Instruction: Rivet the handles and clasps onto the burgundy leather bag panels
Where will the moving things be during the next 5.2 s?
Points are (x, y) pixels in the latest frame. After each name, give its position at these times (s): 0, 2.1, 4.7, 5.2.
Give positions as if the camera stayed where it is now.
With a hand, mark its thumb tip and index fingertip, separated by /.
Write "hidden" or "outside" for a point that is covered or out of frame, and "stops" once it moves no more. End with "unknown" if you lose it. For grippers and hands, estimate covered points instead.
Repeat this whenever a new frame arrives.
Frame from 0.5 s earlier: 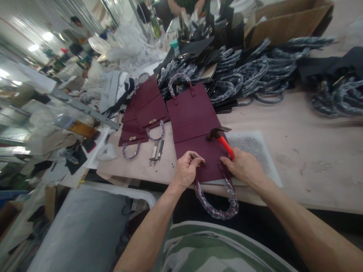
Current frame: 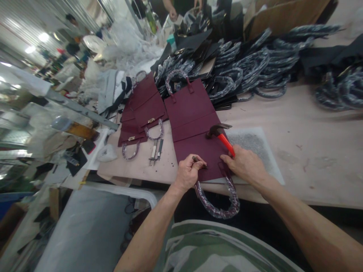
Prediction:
claw hammer with red and black handle: (226, 143) (286, 150) stops
burgundy leather bag panel with handles and clasp: (149, 102) (149, 102) (136, 102) (136, 92)
thin round metal punch: (197, 160) (204, 165) (172, 144) (172, 144)
left hand: (201, 161)/(202, 162) (207, 166)/(209, 168) (164, 136)/(164, 134) (141, 111)/(145, 112)
right hand: (223, 155)/(231, 154) (236, 153)/(240, 140) unknown

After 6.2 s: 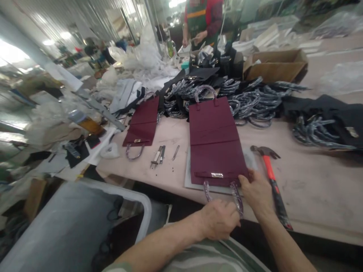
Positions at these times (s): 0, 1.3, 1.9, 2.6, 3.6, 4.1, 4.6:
silver two-pronged punch tool: (156, 158) hidden (157, 155) (186, 155) (191, 159) (188, 155) (188, 153)
left hand: (240, 224)/(232, 218) (162, 149)/(161, 150) (159, 161)/(156, 160) (193, 158)/(191, 158) (199, 160)/(196, 162) (195, 159)/(193, 159) (193, 159)/(193, 159)
right hand: (240, 174)/(242, 169) (218, 177)/(216, 167) (217, 177)/(215, 167) (254, 204)/(249, 204) (207, 176)/(206, 177) (205, 180)/(205, 181) (206, 179)/(206, 180)

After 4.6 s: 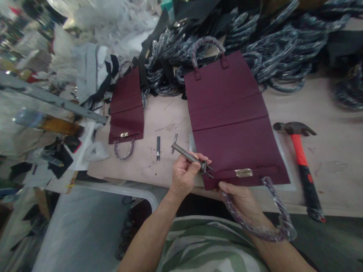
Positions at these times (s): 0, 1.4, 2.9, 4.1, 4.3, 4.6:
claw hammer with red and black handle: (301, 157) (301, 157) (301, 157) hidden hidden (339, 170)
burgundy leather bag panel with handles and clasp: (231, 122) (225, 126) (222, 130) stops
silver two-pronged punch tool: (191, 158) (191, 162) (207, 170) (212, 165) (210, 172) (209, 170)
left hand: (199, 162)/(198, 159) (203, 170)/(200, 165) (211, 177)/(213, 172) (213, 177)/(214, 175) stops
right hand: (219, 182)/(218, 181) (214, 186)/(214, 187) (238, 205)/(237, 209) unknown

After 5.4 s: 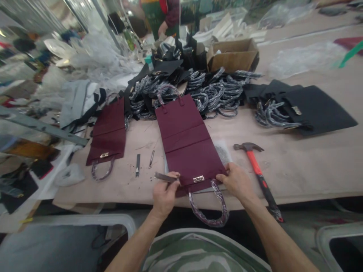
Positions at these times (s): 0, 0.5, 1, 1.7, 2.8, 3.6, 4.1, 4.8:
claw hammer with red and black handle: (256, 168) (256, 168) (256, 168) (256, 168) (256, 168) (256, 166) (280, 142) (258, 159)
burgundy leather bag panel with handles and clasp: (187, 144) (183, 142) (179, 140) (175, 140) (174, 143) stops
silver two-pronged punch tool: (167, 178) (193, 158) (180, 159) (182, 159) (183, 162) (199, 169) (200, 165) (200, 164)
left hand: (176, 179)/(177, 177) (203, 163)/(203, 161) (191, 164)/(191, 162) (191, 164)/(192, 162) (191, 167)/(192, 166) (200, 173)/(200, 172) stops
right hand: (219, 174)/(225, 172) (210, 175)/(209, 174) (200, 175)/(201, 180) (196, 175)/(196, 177) (197, 183)/(195, 180) (253, 171)/(261, 173) (258, 161)/(258, 169) (252, 175)/(260, 185)

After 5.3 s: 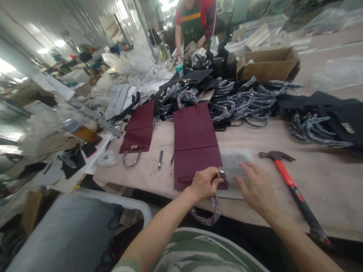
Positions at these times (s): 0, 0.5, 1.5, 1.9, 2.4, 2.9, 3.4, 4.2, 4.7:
silver two-pronged punch tool: (221, 173) (164, 160) (163, 171) stops
flat dark metal punch: (161, 159) (161, 159) (161, 159) (161, 159) (161, 159) (161, 159) (159, 155) (187, 172) (188, 173)
left hand: (221, 180)/(222, 178) (168, 162)/(166, 167) (179, 186)/(184, 187) (181, 188)/(190, 184) (171, 176)/(176, 170) (158, 158)/(157, 160) (160, 160)/(159, 161) (192, 174)/(190, 171) (192, 175)/(192, 172)
right hand: (240, 174)/(241, 165) (221, 180)/(219, 170) (223, 182)/(216, 185) (221, 181)/(213, 181) (219, 180)/(219, 176) (222, 177)/(218, 176) stops

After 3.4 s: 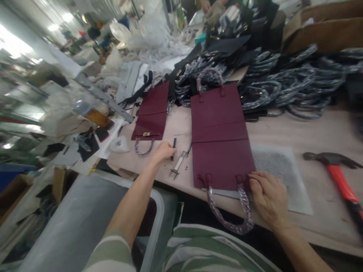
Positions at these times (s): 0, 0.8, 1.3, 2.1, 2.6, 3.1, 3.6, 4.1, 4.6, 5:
claw hammer with red and black handle: (340, 185) (340, 185) (340, 185) (340, 185) (340, 185) (340, 185) (344, 188) outside (267, 201) (271, 166)
flat dark metal punch: (174, 147) (209, 170) (210, 172) (211, 174) (213, 174) (216, 173) (219, 174) (221, 173) (221, 178) (221, 176)
left hand: (176, 152)/(174, 153) (216, 174)/(213, 169) (216, 175)/(216, 171) (216, 177)/(218, 174) (217, 177)/(220, 175) (219, 176)/(222, 174) (222, 177)/(225, 175) stops
right hand: (253, 181)/(249, 178) (252, 180)/(249, 178) (251, 180)/(249, 177) (250, 181)/(249, 178) (250, 181)/(249, 178) (251, 183)/(249, 179) (340, 205)/(352, 206) (336, 196)/(331, 205) (291, 225)/(303, 233) (260, 173)/(272, 180)

